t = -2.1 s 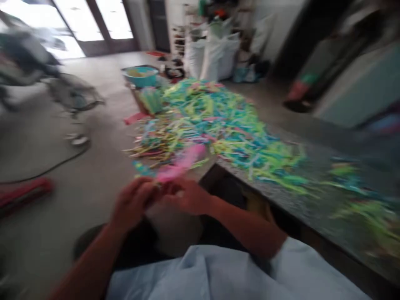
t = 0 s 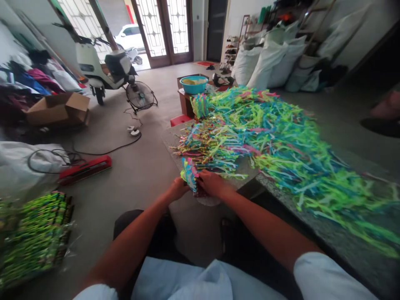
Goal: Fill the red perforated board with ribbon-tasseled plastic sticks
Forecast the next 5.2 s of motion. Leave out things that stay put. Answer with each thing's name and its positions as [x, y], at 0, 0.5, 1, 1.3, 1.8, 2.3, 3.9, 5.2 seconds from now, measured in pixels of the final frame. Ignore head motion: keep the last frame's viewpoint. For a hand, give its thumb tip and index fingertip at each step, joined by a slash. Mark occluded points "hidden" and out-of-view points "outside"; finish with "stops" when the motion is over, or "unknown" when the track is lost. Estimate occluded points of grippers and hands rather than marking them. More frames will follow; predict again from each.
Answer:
green-tasseled plastic stick: [229, 176] [223, 175] [223, 170] [223, 176] [223, 188] [227, 176] [192, 173] hidden
right hand: [196, 180]/[197, 180] [224, 177]/[224, 175] [223, 171]/[224, 174] [221, 178]/[223, 182] [233, 189]/[234, 191] [226, 188]/[223, 180] [200, 183]/[199, 182] [213, 183]/[214, 178]

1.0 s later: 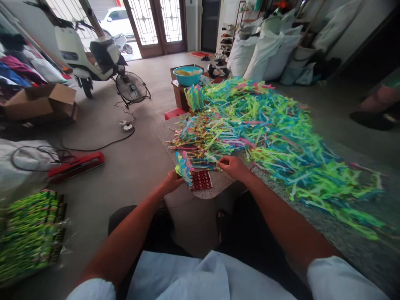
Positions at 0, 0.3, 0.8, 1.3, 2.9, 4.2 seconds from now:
green-tasseled plastic stick: [219, 163] [219, 169] [219, 181] [223, 169] [188, 167] hidden
left hand: [187, 179]/[185, 179] [176, 185]/[176, 191] [200, 184]/[199, 182] [208, 189]/[203, 189] [187, 179]/[188, 179] [189, 179]/[191, 177]
right hand: [218, 165]/[219, 167] [217, 172]/[219, 175] [229, 182]/[230, 184] [222, 181]/[219, 174] [196, 177]/[195, 176] [208, 177]/[209, 172]

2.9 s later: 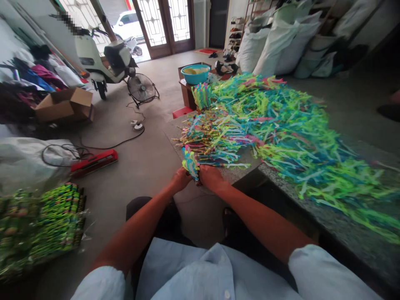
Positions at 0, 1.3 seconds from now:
right hand: [202, 173]/[201, 173] [213, 173]/[215, 168]

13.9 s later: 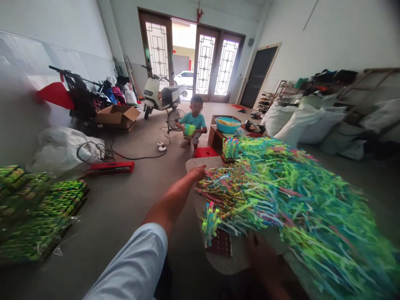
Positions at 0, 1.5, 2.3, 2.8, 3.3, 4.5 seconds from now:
blue-tasseled plastic stick: hidden hidden hidden [226, 224] [228, 224] [253, 253]
left hand: [206, 173]/[205, 166] [203, 156]/[200, 151] [211, 164]/[209, 161] [192, 241]/[196, 224] [208, 245]/[203, 243] [226, 264]/[225, 263]
right hand: [250, 233]/[249, 239] [249, 231]/[247, 238] [248, 232]/[246, 237] [241, 235]/[239, 234] [230, 233]/[229, 230] [252, 269]/[245, 267]

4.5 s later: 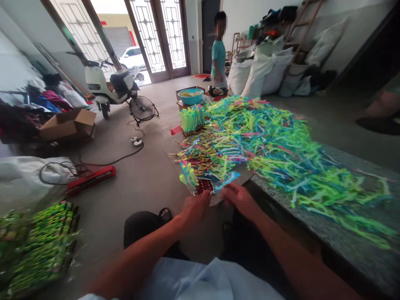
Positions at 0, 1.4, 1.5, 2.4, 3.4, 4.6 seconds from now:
blue-tasseled plastic stick: [225, 182] [204, 178] [204, 179] hidden hidden hidden
green-tasseled plastic stick: hidden hidden hidden [223, 176] [212, 186] [204, 185]
left hand: [210, 198]/[211, 199] [197, 198]/[197, 197] [197, 198]/[197, 196] [194, 194]/[191, 195] stops
right hand: [222, 189]/[221, 192] [201, 191]/[202, 190] [201, 191]/[203, 191] [218, 183]/[224, 188] [201, 193]/[200, 192] [200, 194]/[201, 194]

